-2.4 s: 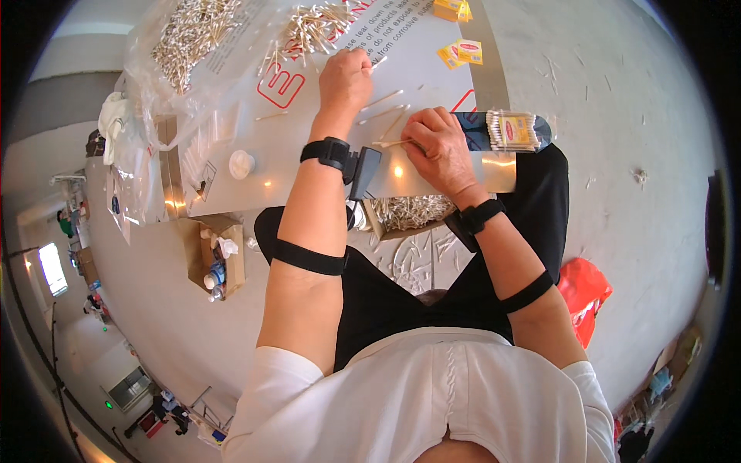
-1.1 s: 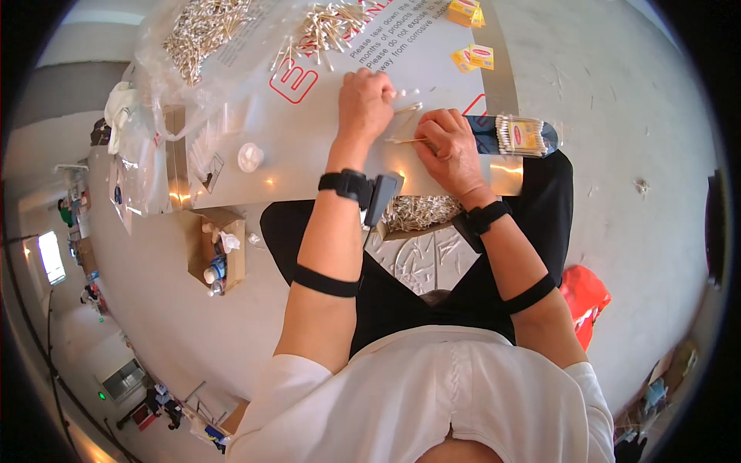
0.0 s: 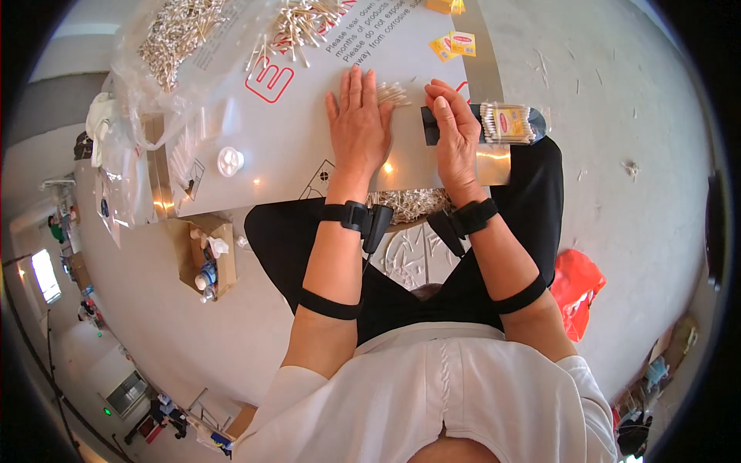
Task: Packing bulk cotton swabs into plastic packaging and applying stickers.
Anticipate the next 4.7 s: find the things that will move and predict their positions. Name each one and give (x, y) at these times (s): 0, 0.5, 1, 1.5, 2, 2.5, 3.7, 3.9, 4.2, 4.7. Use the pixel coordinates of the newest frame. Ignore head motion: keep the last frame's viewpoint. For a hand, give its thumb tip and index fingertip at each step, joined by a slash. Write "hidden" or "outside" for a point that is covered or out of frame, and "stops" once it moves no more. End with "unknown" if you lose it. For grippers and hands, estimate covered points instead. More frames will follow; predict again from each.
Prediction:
row of cotton swabs: (386, 95) (383, 98) (389, 100) (394, 116) (408, 114) (413, 125) stops
left hand: (393, 107)/(369, 73) (385, 121)/(377, 102) (381, 123)/(370, 95) (351, 106)/(327, 86) (358, 84)/(358, 65) (344, 72)/(326, 67) (381, 75)/(378, 70) (394, 89)/(394, 84) (364, 83)/(356, 66) (372, 87)/(373, 72)
right hand: (439, 99)/(432, 91) (439, 100)/(433, 92) (441, 99)/(434, 90) (440, 85)/(423, 70) (445, 71)/(431, 57) (447, 93)/(434, 79) (459, 86)/(441, 76) (462, 87)/(444, 76) (447, 73)/(435, 59) (444, 72)/(433, 58)

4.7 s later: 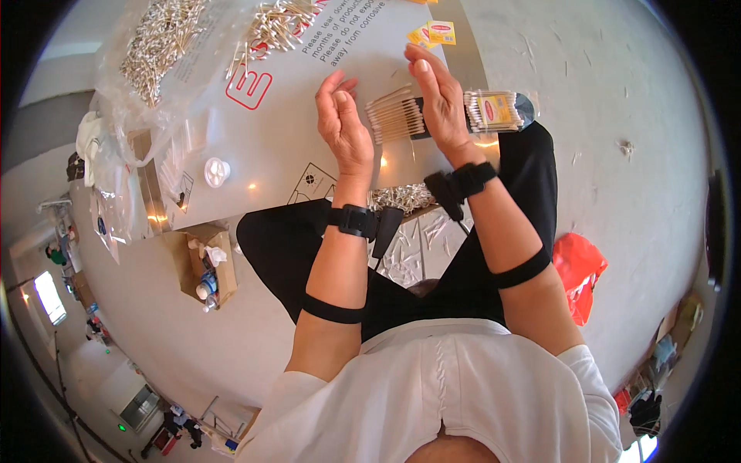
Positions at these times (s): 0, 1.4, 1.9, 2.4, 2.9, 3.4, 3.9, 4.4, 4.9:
row of cotton swabs: (395, 116) (399, 129) (399, 129) (399, 129) (399, 129) (399, 129) (399, 129) (411, 128) (398, 120)
left hand: (345, 87)/(346, 71) (364, 107)/(362, 102) (376, 101)/(372, 99) (373, 103)/(371, 98) (382, 100)/(380, 98) (387, 165)/(381, 162) (374, 121)/(376, 105) (430, 159)/(402, 109) (410, 137)/(376, 91)
right hand: (418, 64)/(407, 50) (443, 144)/(437, 143) (427, 160)/(429, 158) (427, 160)/(428, 158) (428, 157)/(428, 156) (437, 146)/(435, 143) (433, 155)/(430, 154) (449, 144)/(445, 143) (455, 104)/(443, 92)

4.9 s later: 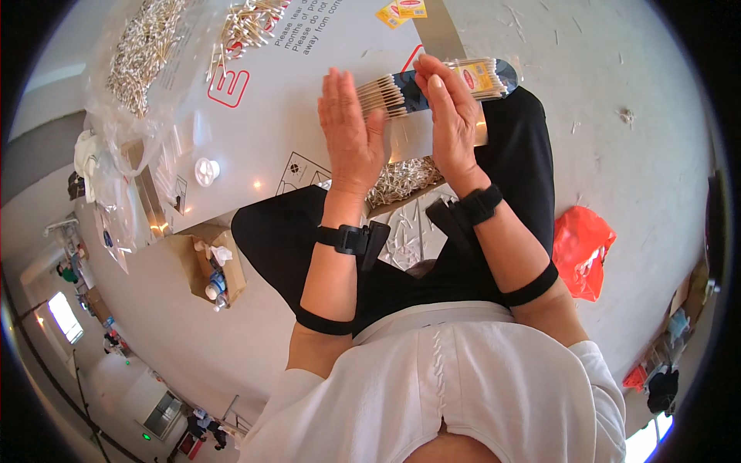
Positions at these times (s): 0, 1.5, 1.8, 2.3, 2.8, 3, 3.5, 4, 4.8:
left hand: (394, 114)/(353, 72) (404, 122)/(365, 76) (399, 117)/(363, 75) (343, 87)/(325, 64) (313, 93)/(313, 70) (313, 94)/(319, 69) (339, 104)/(337, 98) (357, 108)/(337, 74) (415, 126)/(378, 77)
right hand: (434, 76)/(421, 66) (404, 53)/(389, 44) (403, 59)/(386, 53) (409, 65)/(397, 46) (412, 58)/(394, 47) (409, 57)/(393, 47) (413, 97)/(413, 89) (394, 114)/(389, 101) (422, 104)/(419, 104)

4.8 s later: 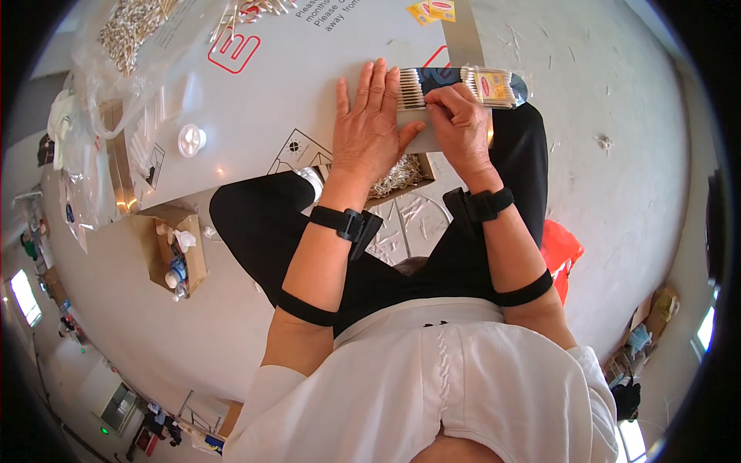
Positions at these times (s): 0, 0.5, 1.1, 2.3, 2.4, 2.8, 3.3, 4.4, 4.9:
row of cotton swabs: (406, 89) (407, 89) (407, 90) (407, 91) (408, 90) (409, 88) (431, 87) (458, 86) (476, 86)
left hand: (420, 122)/(395, 68) (421, 123)/(394, 68) (421, 122)/(393, 69) (419, 123)/(390, 69) (421, 122)/(390, 69) (419, 119)/(393, 69) (438, 115)/(415, 63) (447, 67)/(423, 37) (470, 72)/(457, 43)
right hand: (432, 102)/(430, 102) (429, 103)/(428, 102) (427, 106)/(426, 99) (417, 103)/(420, 75) (418, 107)/(416, 70) (426, 98)/(423, 69) (467, 117)/(491, 70) (501, 69)/(491, 59) (501, 70)/(492, 61)

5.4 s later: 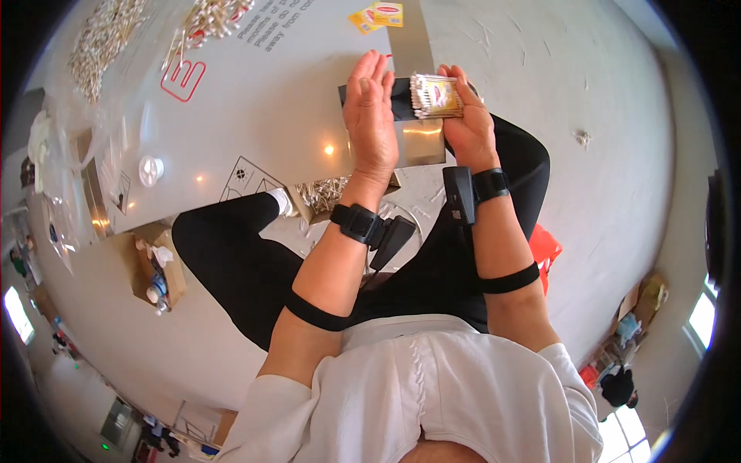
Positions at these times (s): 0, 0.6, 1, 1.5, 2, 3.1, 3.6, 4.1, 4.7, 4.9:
clear swab packet with yellow label: (439, 96) (455, 95) (463, 95) (447, 97) (441, 97) (461, 93) (469, 94) (446, 95) stops
small bunch of cotton swabs: hidden hidden hidden hidden hidden hidden hidden hidden (231, 16) (273, 62)
left hand: (363, 78)/(368, 50) (378, 86)/(388, 57) (383, 88)/(390, 61) (399, 90)/(403, 63) unknown
right hand: (463, 74)/(451, 67) (475, 78)/(462, 68) (481, 79)/(469, 68) (486, 91)/(471, 85) (463, 90)/(459, 87) (492, 87)/(469, 87) (499, 99)/(497, 94) (355, 130)/(352, 127) (347, 135)/(343, 127) (348, 132)/(343, 125)

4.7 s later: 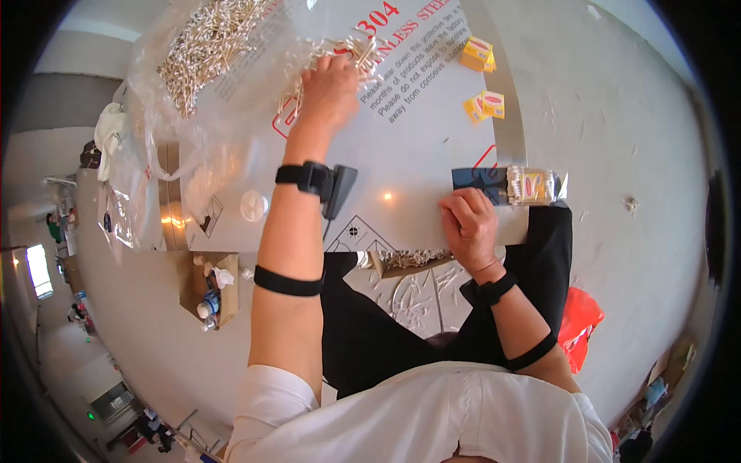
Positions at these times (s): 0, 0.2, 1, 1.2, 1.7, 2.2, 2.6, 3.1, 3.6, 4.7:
small bunch of cotton swabs: (345, 72) (384, 128) (374, 141) (373, 147) (379, 163) (402, 197) (402, 198) (407, 191) (405, 188) (406, 185)
left hand: (349, 85)/(351, 77) (378, 137)/(373, 119) (357, 164)/(351, 152) (352, 167)/(350, 157) (353, 194)/(354, 171) (372, 200)/(373, 195) (366, 205)/(363, 188) (390, 200)/(390, 193) (382, 184)/(378, 176) (389, 153)/(380, 150)
right hand: (448, 209)/(447, 202) (449, 206)/(448, 200) (414, 162)/(422, 155) (434, 178)/(435, 176) (441, 207)/(440, 190) (436, 207)/(438, 196) (436, 204)/(439, 198) (433, 197)/(433, 191) (442, 196)/(440, 189) (443, 197)/(444, 194)

